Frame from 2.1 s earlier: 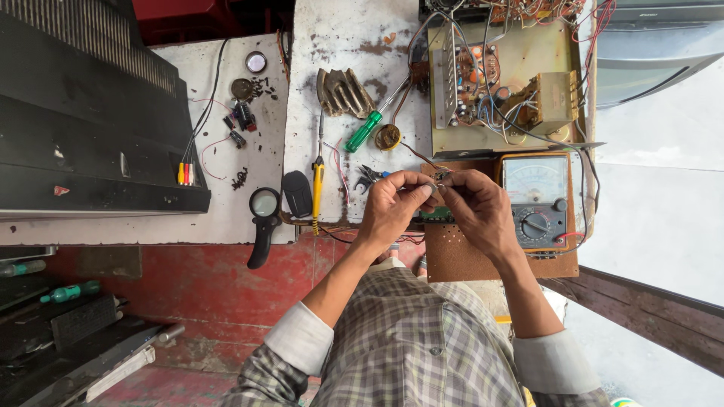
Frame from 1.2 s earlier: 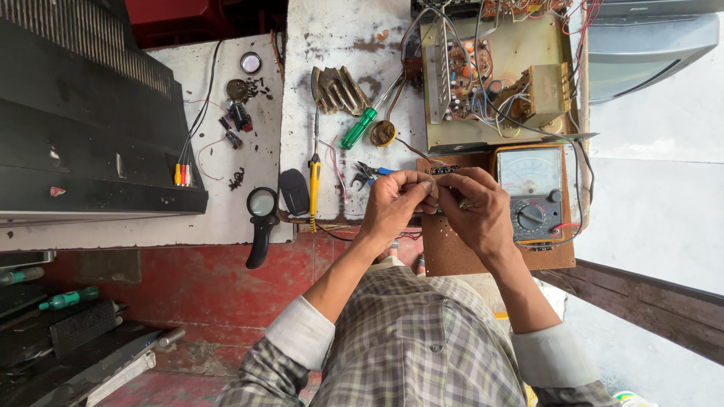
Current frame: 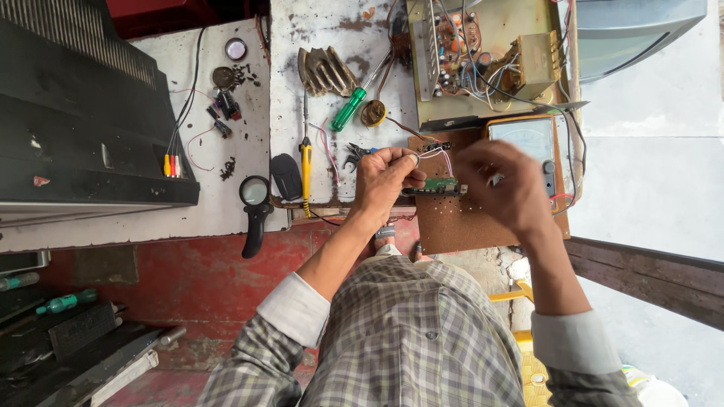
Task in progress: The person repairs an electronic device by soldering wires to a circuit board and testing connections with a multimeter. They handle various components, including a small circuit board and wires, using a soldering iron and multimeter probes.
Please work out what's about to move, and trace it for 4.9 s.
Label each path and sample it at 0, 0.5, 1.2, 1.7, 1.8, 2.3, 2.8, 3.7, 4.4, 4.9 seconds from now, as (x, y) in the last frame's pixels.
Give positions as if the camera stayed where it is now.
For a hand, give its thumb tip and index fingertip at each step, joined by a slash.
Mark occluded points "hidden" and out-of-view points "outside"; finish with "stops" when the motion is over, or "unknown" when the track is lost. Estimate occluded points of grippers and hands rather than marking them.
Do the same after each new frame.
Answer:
small green circuit board with black faceplate and ribbon wires: (437, 187) (442, 177) (438, 178) (439, 178) (439, 177) (441, 176) (441, 175) (442, 174) (439, 171) (430, 170)
left hand: (412, 156)/(417, 160) (407, 150)/(412, 151) (405, 149)/(409, 148) (407, 149)/(410, 149) (407, 148)/(410, 149) (407, 148)/(411, 147) (408, 147)/(412, 146) (409, 145)/(411, 146) (405, 145)/(406, 143) (402, 144)/(405, 142)
right hand: (465, 171)/(465, 158) (453, 188)/(451, 168) (470, 179)/(453, 165) (468, 178)/(455, 161) (468, 180)/(456, 161) (470, 177)/(459, 160) (470, 177)/(458, 158) (472, 176)/(458, 160) (477, 168)/(461, 161) (464, 171)/(451, 164)

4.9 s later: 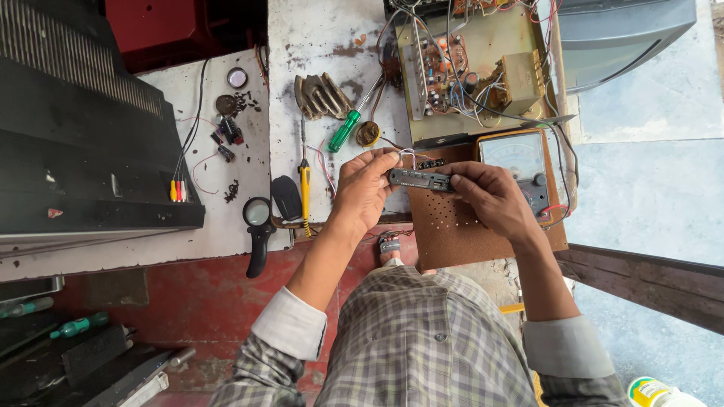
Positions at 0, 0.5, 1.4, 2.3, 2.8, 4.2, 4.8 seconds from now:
small green circuit board with black faceplate and ribbon wires: (420, 180) (422, 176) (425, 181) (430, 181) (425, 183) (421, 201) (439, 200)
left hand: (392, 157)/(394, 154) (394, 157)/(398, 154) (398, 164)/(401, 160) (400, 170)/(402, 165) (395, 167)/(397, 165) (392, 180)/(395, 178) (399, 176)/(402, 175)
right hand: (453, 179)/(439, 173) (449, 187)/(446, 167) (449, 193)/(451, 170) (450, 195)/(463, 170) (449, 194)/(459, 172) (444, 216)/(451, 196) (460, 209)/(456, 194)

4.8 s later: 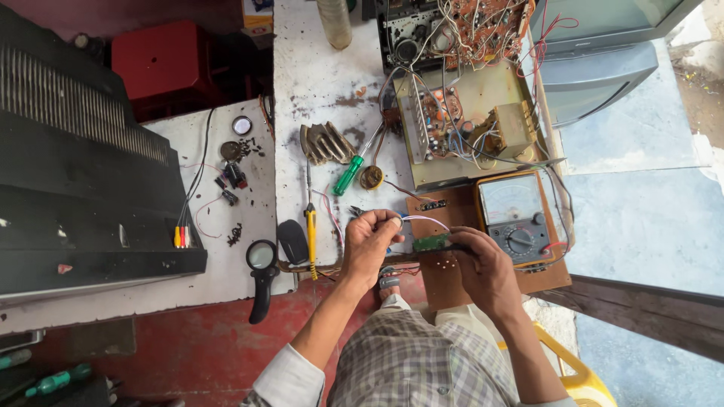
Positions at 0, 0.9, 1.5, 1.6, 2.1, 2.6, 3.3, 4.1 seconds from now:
left hand: (397, 221)/(399, 219) (426, 218)/(430, 218) (431, 224)/(433, 223) (428, 225)/(432, 224) (430, 224)/(433, 222) (427, 223)/(429, 220) (423, 219)/(429, 209) (420, 215)/(423, 212)
right hand: (457, 251)/(453, 238) (460, 229)/(455, 211) (446, 230)/(439, 211) (448, 229)/(442, 214) (445, 230)/(440, 223) (444, 227)/(442, 219) (444, 220)/(444, 214) (439, 217)/(435, 206)

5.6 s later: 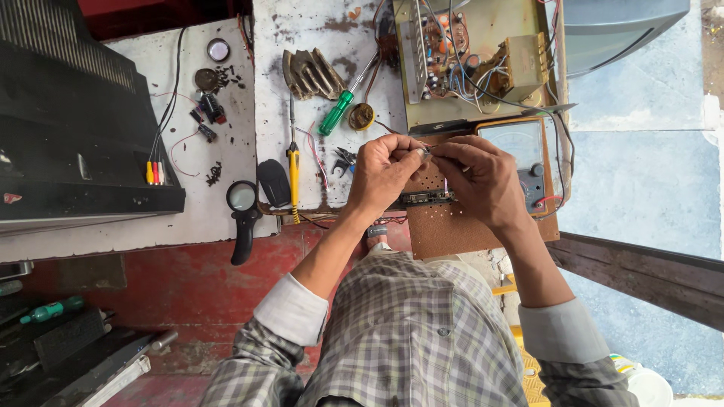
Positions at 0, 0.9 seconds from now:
small green circuit board with black faceplate and ribbon wires: (425, 198) (440, 201)
left hand: (419, 152)/(424, 152) (401, 169)/(405, 172)
right hand: (441, 163)/(439, 149) (512, 149)/(519, 134)

